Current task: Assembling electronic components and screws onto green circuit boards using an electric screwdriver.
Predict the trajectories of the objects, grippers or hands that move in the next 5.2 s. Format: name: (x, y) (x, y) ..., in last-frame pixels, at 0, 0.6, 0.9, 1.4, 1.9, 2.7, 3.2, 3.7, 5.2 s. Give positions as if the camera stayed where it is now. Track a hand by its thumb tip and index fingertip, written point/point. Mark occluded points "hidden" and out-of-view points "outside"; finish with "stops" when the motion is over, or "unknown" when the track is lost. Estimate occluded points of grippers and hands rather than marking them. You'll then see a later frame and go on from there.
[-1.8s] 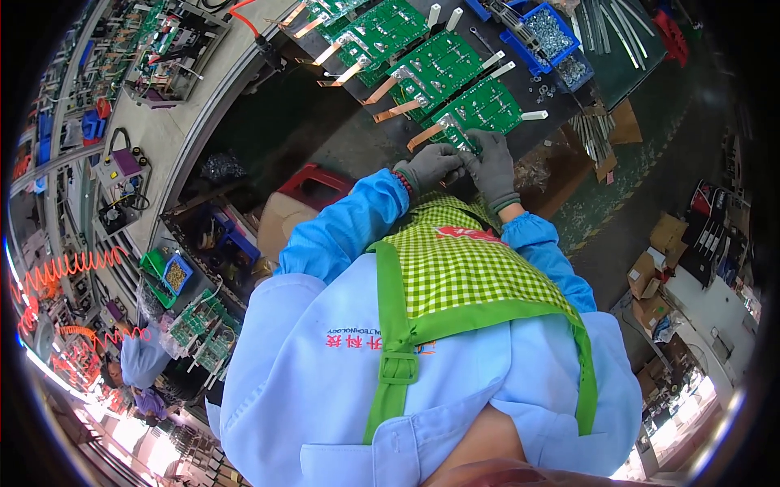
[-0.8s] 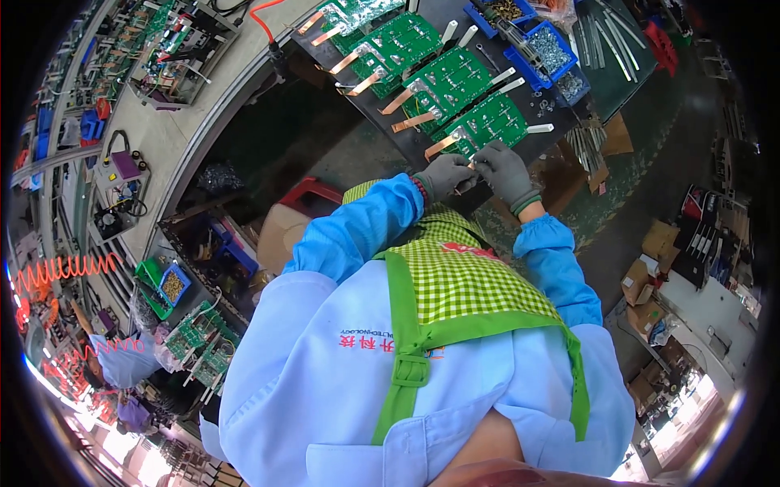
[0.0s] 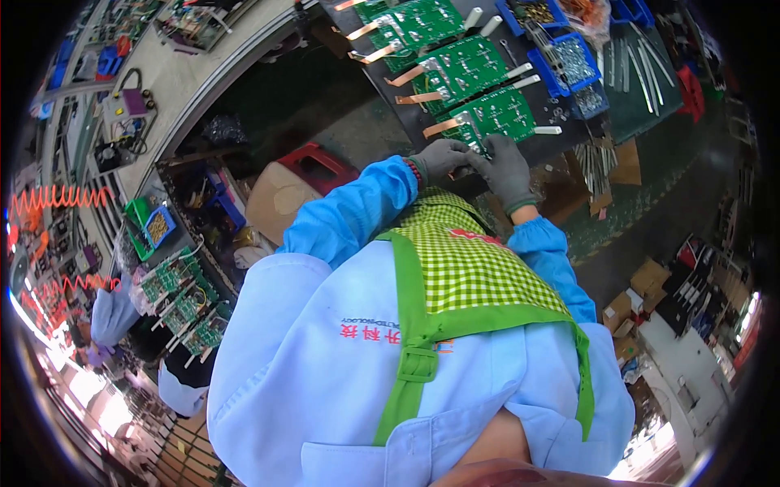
electric screwdriver: (544, 44) (544, 44) (544, 44) (544, 44) (544, 44) (544, 44) (530, 33) hidden outside
small metal wrench: (508, 52) (508, 52) (508, 52) (508, 52) (508, 52) (478, 53) (331, 86) (322, 63) hidden
left hand: (471, 160)/(472, 163) (471, 159)/(471, 165) (473, 159)/(473, 165) (475, 158)/(474, 165) (422, 163)/(425, 157) (518, 39)/(520, 37) (335, 52)/(349, 55) (312, 44)/(319, 42) (324, 7)/(339, 5)
right hand: (474, 154)/(486, 148) (478, 151)/(478, 146) (475, 153)/(483, 148) (479, 158)/(490, 154) (528, 58)/(530, 50) (529, 74)/(525, 65) (530, 52)/(547, 31) outside outside

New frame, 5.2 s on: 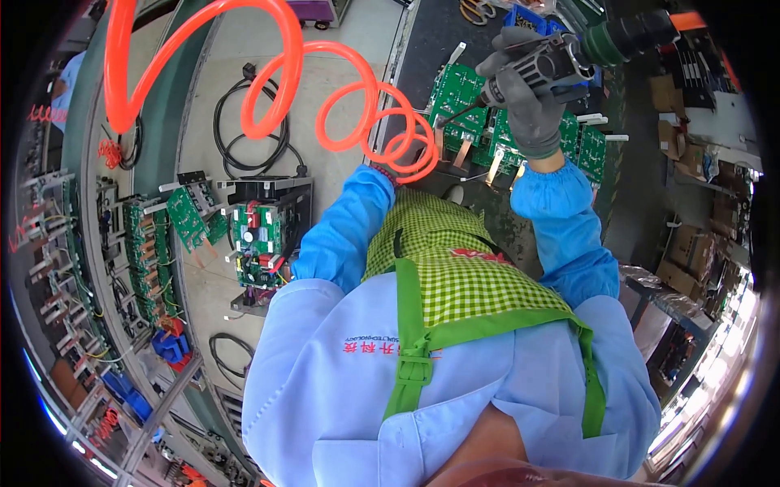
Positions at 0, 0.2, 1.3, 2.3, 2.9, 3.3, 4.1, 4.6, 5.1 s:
electric screwdriver: (555, 63) (555, 57) (537, 59) (607, 78) (591, 83) (590, 86) (584, 85) (591, 83) (630, 118)
small metal wrench: hidden hidden hidden (363, 225) (440, 165) (443, 161) (455, 163) (451, 165) (470, 181)
left hand: (408, 163)/(413, 150) (403, 163)/(409, 151) (401, 142)/(405, 133) (385, 182)/(391, 175) (453, 140)/(461, 138) (454, 139)/(465, 143) (458, 138)/(468, 142) (453, 137)/(463, 139) (483, 165)/(487, 159)
right hand: (509, 67)/(507, 32) (506, 64)/(507, 30) (483, 73)/(483, 44) (578, 78)/(567, 47) (562, 98)/(545, 62) (560, 97)/(549, 61) (544, 93)/(532, 64) (560, 97)/(545, 62) (609, 119)/(599, 84)

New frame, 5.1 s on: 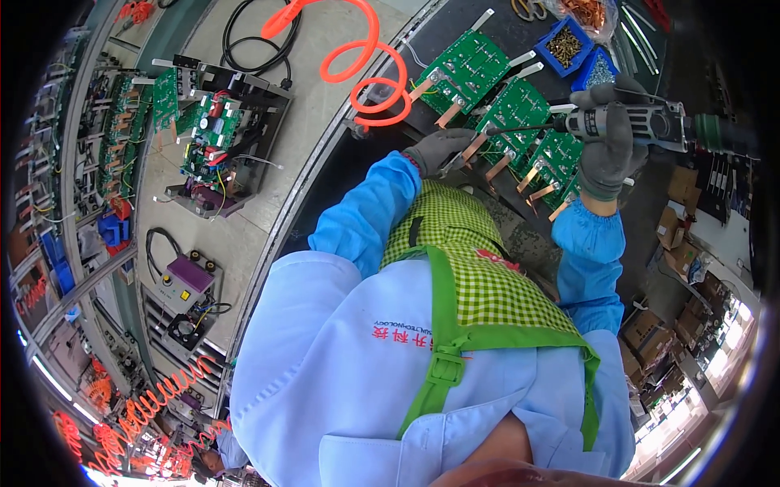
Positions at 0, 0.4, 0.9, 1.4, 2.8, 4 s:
electric screwdriver: (643, 124) (629, 128) (630, 127) (638, 120) (652, 163) (683, 194)
small metal wrench: (452, 162) (455, 164) (457, 161) (451, 162) (483, 182) (498, 189)
left hand: (467, 141)/(474, 139) (474, 130)/(484, 139) (478, 135)/(485, 145) (473, 132)/(480, 137) (498, 156)/(508, 166) (511, 177)/(514, 163)
right hand: (617, 112)/(617, 77) (594, 117)/(596, 80) (594, 109)/(592, 84) (606, 111)/(608, 77) (624, 149)/(629, 121) (664, 188)/(668, 150)

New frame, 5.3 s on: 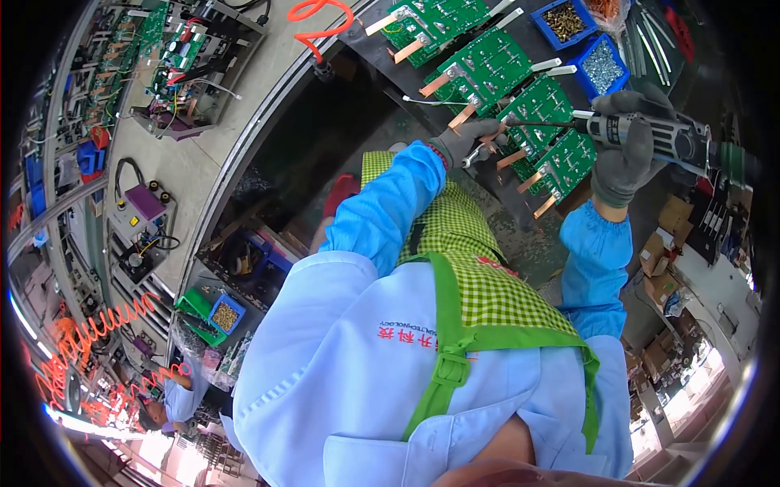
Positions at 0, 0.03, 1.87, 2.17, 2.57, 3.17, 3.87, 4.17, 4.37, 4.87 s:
electric screwdriver: (665, 138) (663, 137) (673, 188) (671, 189) (671, 185) (672, 184) (681, 220) (676, 225) stops
small metal wrench: (475, 152) (473, 151) (492, 175) (489, 177) (489, 177) (488, 174) (499, 187) (505, 193) stops
left hand: (493, 122)/(500, 128) (492, 121)/(500, 126) (512, 156)/(520, 151) (512, 149)/(520, 152) (513, 150)/(517, 158) (514, 148)/(519, 156) (517, 174)/(524, 168) (524, 169)/(531, 171) stops
right hand: (639, 121)/(641, 88) (637, 120)/(640, 87) (649, 175)/(659, 139) (648, 174)/(656, 137) (649, 174)/(651, 142) (648, 174)/(654, 136) (664, 210)/(673, 176) (660, 214)/(671, 180) (658, 220)/(669, 186) (662, 217)/(667, 186)

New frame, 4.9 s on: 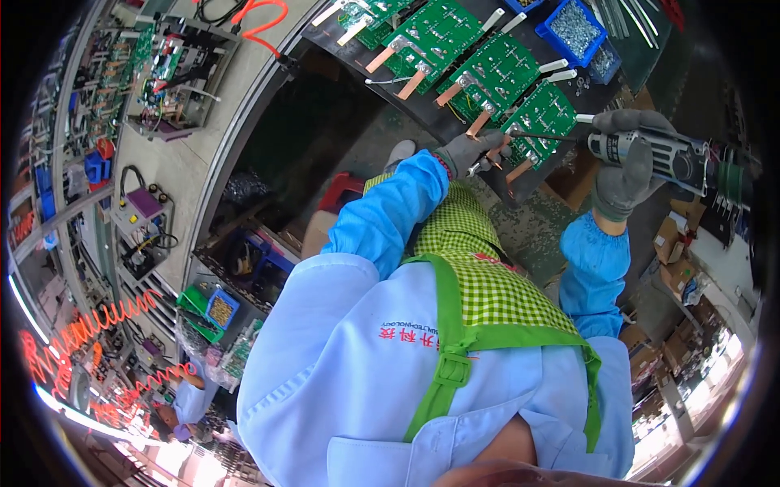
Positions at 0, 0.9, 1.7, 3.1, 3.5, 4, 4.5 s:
electric screwdriver: (668, 156) (686, 198) (676, 194) (583, 11) (558, 13) (559, 33) hidden
small metal wrench: (479, 162) (489, 175) (502, 189) hidden outside hidden hidden
left hand: (499, 135)/(505, 141) (504, 167)/(508, 166) (519, 157)/(526, 161) (406, 88)/(414, 84) outside outside (287, 137)/(285, 127)
right hand: (643, 143)/(644, 109) (665, 184)/(672, 150) (652, 184)/(661, 147) (588, 33)/(595, 15) (559, 28)/(572, 18) (576, 27)/(586, 20) unknown

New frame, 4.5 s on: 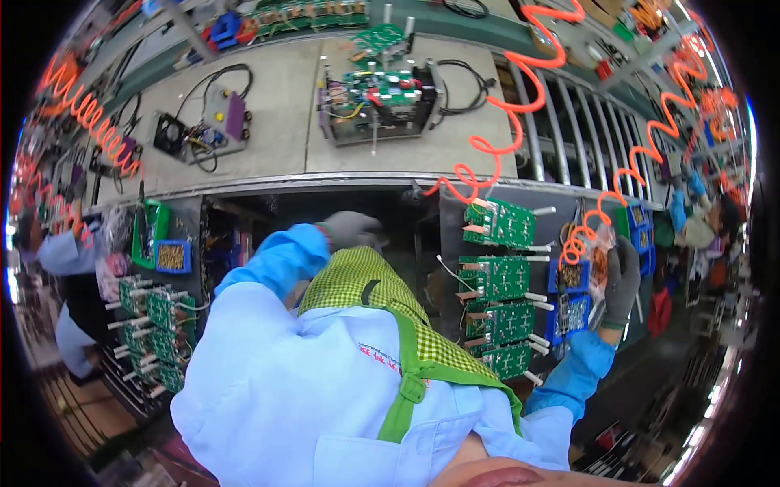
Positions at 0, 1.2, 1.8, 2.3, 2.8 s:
green circuit board with copper tabs: (380, 40) (377, 40) (283, 59) (261, 75) (259, 76)
open machine chassis with purple front: (378, 100) (396, 146) (460, 158) (557, 135) (576, 111)
beige conveyor pallet: (408, 110) (395, 110) (442, 122) (528, 107) (550, 90)
coiled black power cord: (459, 88) (446, 84) (498, 99) (559, 103) (573, 84)
left hand: (376, 241)/(377, 230) (371, 47)/(372, 58) (267, 63)/(271, 69) (246, 79)/(254, 85) (263, 187)/(261, 173)
right hand: (613, 253)/(622, 239) (362, 192)/(374, 195) (420, 195)/(424, 204) (540, 181)/(539, 193) (444, 86)/(449, 87)

